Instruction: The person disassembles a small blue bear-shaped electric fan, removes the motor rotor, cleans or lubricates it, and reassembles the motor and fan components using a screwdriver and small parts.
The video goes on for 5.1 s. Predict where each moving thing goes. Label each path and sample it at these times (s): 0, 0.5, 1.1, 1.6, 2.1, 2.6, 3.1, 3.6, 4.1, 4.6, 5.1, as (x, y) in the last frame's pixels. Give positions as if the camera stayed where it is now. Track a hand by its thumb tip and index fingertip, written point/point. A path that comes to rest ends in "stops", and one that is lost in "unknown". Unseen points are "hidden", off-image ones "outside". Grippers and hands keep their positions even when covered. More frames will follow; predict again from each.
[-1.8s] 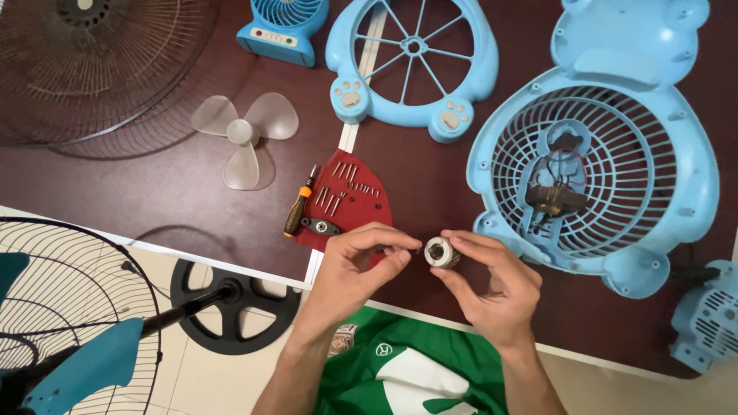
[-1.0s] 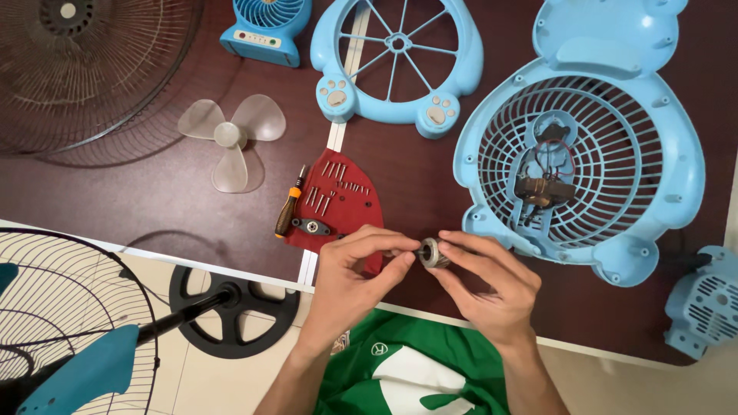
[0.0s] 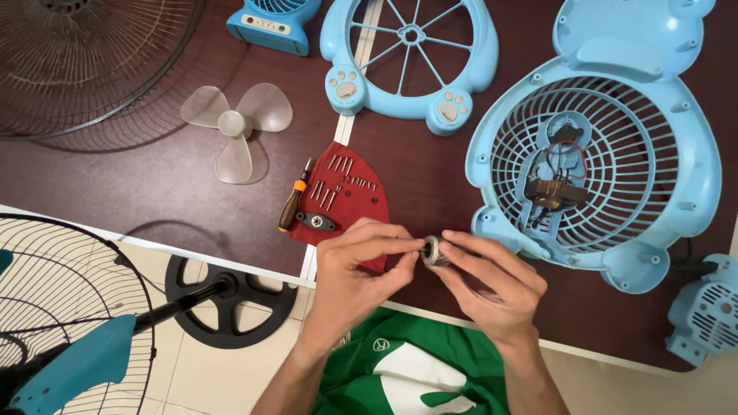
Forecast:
metal motor rotor with shaft: (435, 250) (434, 254) (440, 257) (438, 269) (442, 276) (440, 266) (436, 259) (410, 242) (388, 229) (385, 229) (395, 229)
left hand: (415, 257)/(418, 240) (415, 259)/(417, 244) (420, 266)/(420, 247) (426, 280)/(423, 258) (433, 286)/(434, 259) (436, 283)/(429, 248) (430, 279)/(423, 241) (402, 258)/(396, 225) (385, 243)/(378, 209) (373, 236)/(370, 214) (342, 202)/(340, 189)
right hand: (433, 261)/(445, 241) (428, 266)/(445, 240) (436, 270)/(453, 241) (431, 295)/(447, 258) (437, 300)/(452, 260) (442, 287)/(454, 246) (438, 276)/(449, 241) (410, 259)/(429, 224) (393, 244)/(397, 212) (387, 247)/(398, 206) (392, 242)/(398, 211)

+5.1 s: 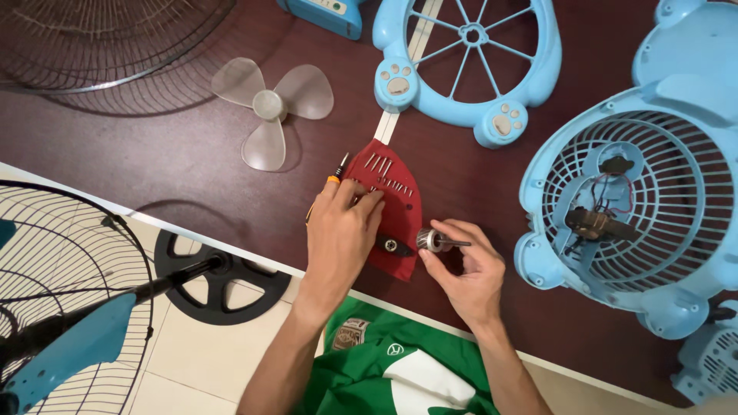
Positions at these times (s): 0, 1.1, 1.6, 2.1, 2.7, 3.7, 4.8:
metal motor rotor with shaft: (429, 240) (458, 268) (470, 266) (467, 268) (465, 267) (470, 268) (481, 280)
small dark washer: hidden (434, 252) (453, 275) (449, 283) (461, 275) hidden hidden
left hand: (378, 206)/(378, 192) (428, 265)/(430, 250) (450, 289)/(452, 265) (452, 297)/(452, 272) (454, 284)/(457, 267) (468, 286)/(468, 270) (475, 283)/(479, 258)
right hand: (424, 253)/(435, 222) (446, 277)/(475, 250) (457, 275)/(487, 250) (457, 279)/(488, 249) (458, 277)/(473, 258) (459, 278)/(475, 258) (467, 290)/(501, 263)

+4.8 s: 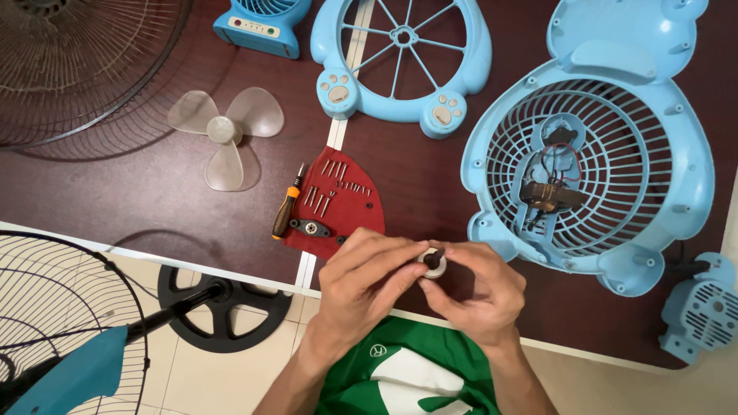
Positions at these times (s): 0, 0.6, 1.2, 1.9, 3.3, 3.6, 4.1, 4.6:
metal motor rotor with shaft: (432, 263) (430, 262) (425, 262) (420, 245) (419, 244) (420, 245) (428, 246) (420, 261)
left hand: (424, 266)/(421, 241) (426, 289)/(426, 232) (423, 286)/(420, 246) (409, 253)/(414, 229) (414, 262)/(409, 223) (415, 260)/(413, 226) (421, 272)/(418, 228) (418, 278)/(410, 242)
right hand: (427, 276)/(451, 245) (431, 277)/(445, 238) (428, 277)/(439, 244) (420, 262)/(436, 236) (429, 255)/(434, 223) (428, 253)/(434, 224) (440, 249)/(444, 222) (423, 287)/(429, 250)

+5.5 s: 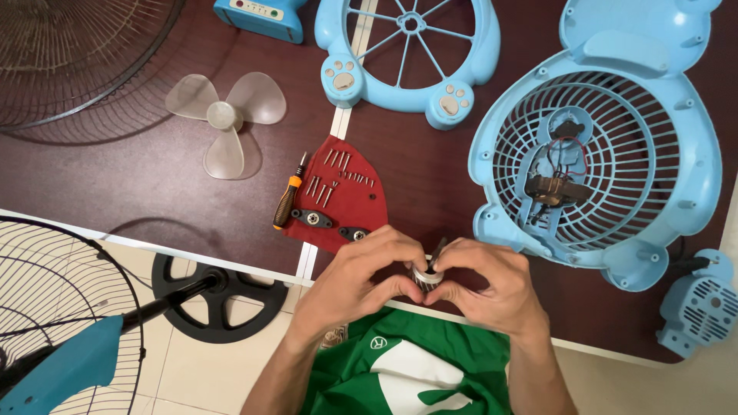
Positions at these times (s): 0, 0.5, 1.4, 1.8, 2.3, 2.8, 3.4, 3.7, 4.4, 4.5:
metal motor rotor with shaft: (428, 274) (426, 270) (409, 234) (411, 232) (409, 242) (437, 260) (448, 263) (452, 261) (462, 250) (454, 251)
small black spacer ring: (371, 197) (371, 197) (371, 197) (379, 208) (390, 224) (404, 243) (408, 240) (415, 245) (418, 241) (423, 245)
left hand: (420, 295)/(423, 263) (421, 291)/(414, 257) (337, 200)/(337, 187) (372, 205)/(368, 192) (384, 216)/(384, 203) (398, 255)/(407, 233) (405, 249)/(402, 231) (413, 255)/(413, 238) (413, 254)/(415, 231) (420, 259)/(422, 236)
right hand: (421, 294)/(440, 263) (421, 290)/(446, 255) (409, 249)/(419, 218) (410, 246)/(419, 217) (410, 257)/(421, 226) (434, 277)/(456, 240) (441, 274)/(468, 244) (445, 272)/(472, 247) (455, 256)/(475, 248) (447, 260)/(468, 247)

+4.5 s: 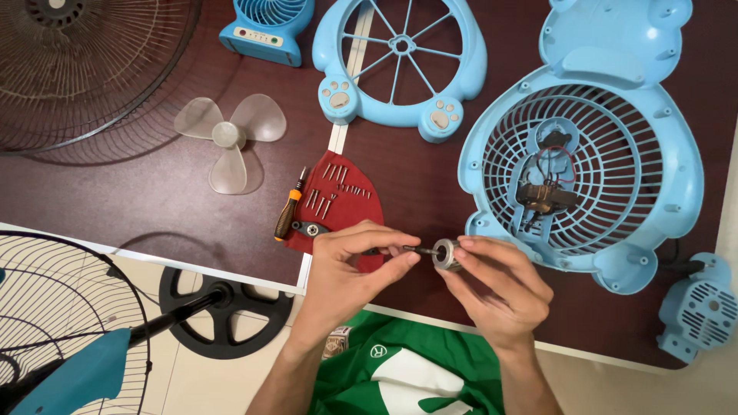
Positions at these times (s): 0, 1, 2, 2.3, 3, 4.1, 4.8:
metal motor rotor with shaft: (446, 255) (441, 261) (441, 257) (440, 262) (439, 268) (447, 265) (515, 266)
left hand: (413, 263)/(414, 241) (428, 266)/(432, 239) (432, 271)/(435, 236) (432, 279)/(419, 238) (427, 278)/(399, 254) (437, 280)/(403, 234) (511, 276)/(486, 238)
right hand: (441, 264)/(459, 250) (442, 274)/(451, 248) (447, 272)/(466, 243) (445, 273)/(464, 248) (448, 282)/(485, 261) (456, 279)/(484, 258) (506, 280)/(535, 251)

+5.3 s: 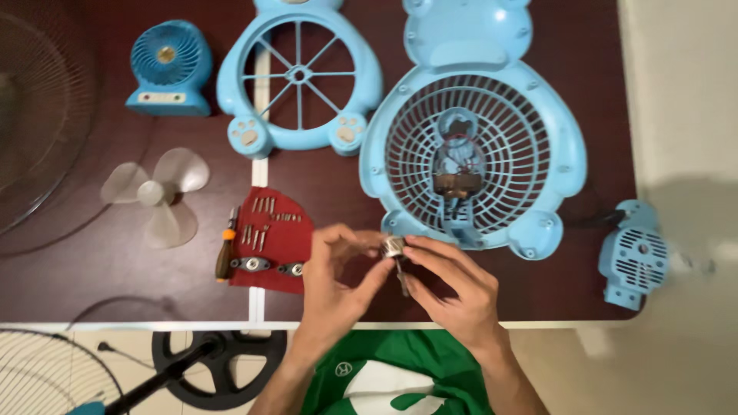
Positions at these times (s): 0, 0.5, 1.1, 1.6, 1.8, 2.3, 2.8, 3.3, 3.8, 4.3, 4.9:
metal motor rotor with shaft: (393, 248) (304, 249) stops
black oval bearing bracket: (295, 270) (295, 270) (295, 270) (295, 270) (295, 270) (295, 270) (295, 279) (292, 289) (324, 280) (353, 285) (371, 278)
left hand: (389, 263)/(355, 238) (302, 259)/(272, 248) (297, 257)/(272, 250) (296, 256)/(265, 243) (274, 257)/(245, 247) (238, 284)/(230, 278) (261, 294)/(255, 286) (276, 299)/(265, 281) (308, 300)/(296, 274) (329, 294)/(322, 285) (344, 282)/(340, 269)
right hand: (406, 274)/(410, 246) (319, 276)/(309, 249) (314, 257)/(301, 239) (314, 257)/(301, 238) (313, 258)/(301, 239) (308, 277)/(299, 269) (308, 290)/(303, 272) (310, 297)/(303, 283) (349, 291)/(343, 268) (369, 289)/(376, 271) (392, 286)/(427, 258)

